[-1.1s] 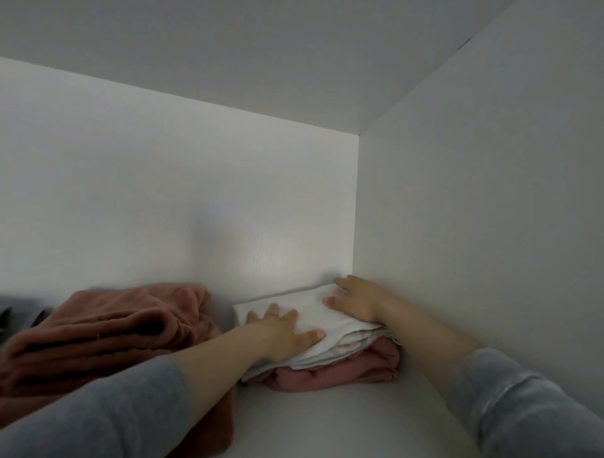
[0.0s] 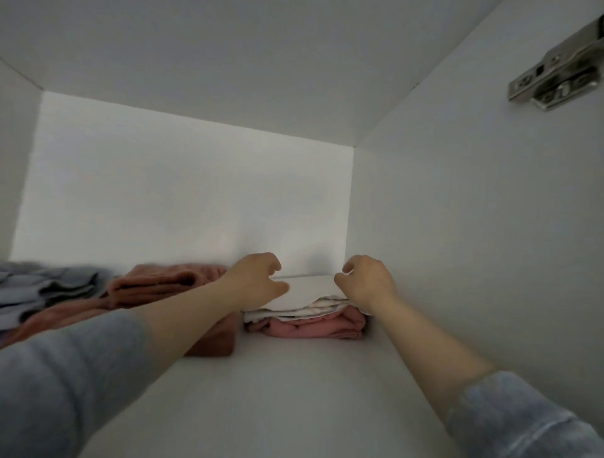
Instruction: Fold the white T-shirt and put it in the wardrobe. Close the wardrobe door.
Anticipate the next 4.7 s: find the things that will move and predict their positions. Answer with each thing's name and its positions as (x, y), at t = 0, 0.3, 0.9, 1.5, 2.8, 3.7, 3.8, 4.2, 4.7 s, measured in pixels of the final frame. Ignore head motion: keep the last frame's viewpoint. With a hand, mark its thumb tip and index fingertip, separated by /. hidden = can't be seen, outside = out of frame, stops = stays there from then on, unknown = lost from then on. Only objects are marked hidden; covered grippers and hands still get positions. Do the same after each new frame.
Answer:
left hand: (288, 282)/(280, 265) (257, 292)/(253, 272) unknown
right hand: (344, 272)/(348, 271) (314, 282)/(316, 275) outside unknown

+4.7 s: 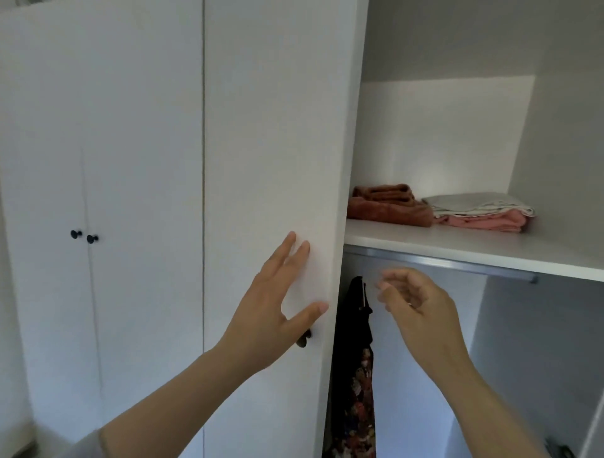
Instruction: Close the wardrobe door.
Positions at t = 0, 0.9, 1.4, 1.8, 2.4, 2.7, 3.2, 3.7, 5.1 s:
white wardrobe door: (274, 227) (286, 222) (282, 220) (409, 270) stops
white wardrobe door: outside outside outside outside outside outside outside outside (536, 239)
left hand: (327, 303)/(308, 240) (362, 285)/(351, 237) (362, 281)/(350, 239) (403, 301)/(402, 276) outside outside outside outside (338, 312)/(340, 294)
right hand: (384, 285)/(379, 276) (430, 288)/(424, 277) (448, 289)/(439, 277) (497, 310)/(490, 295) outside unknown

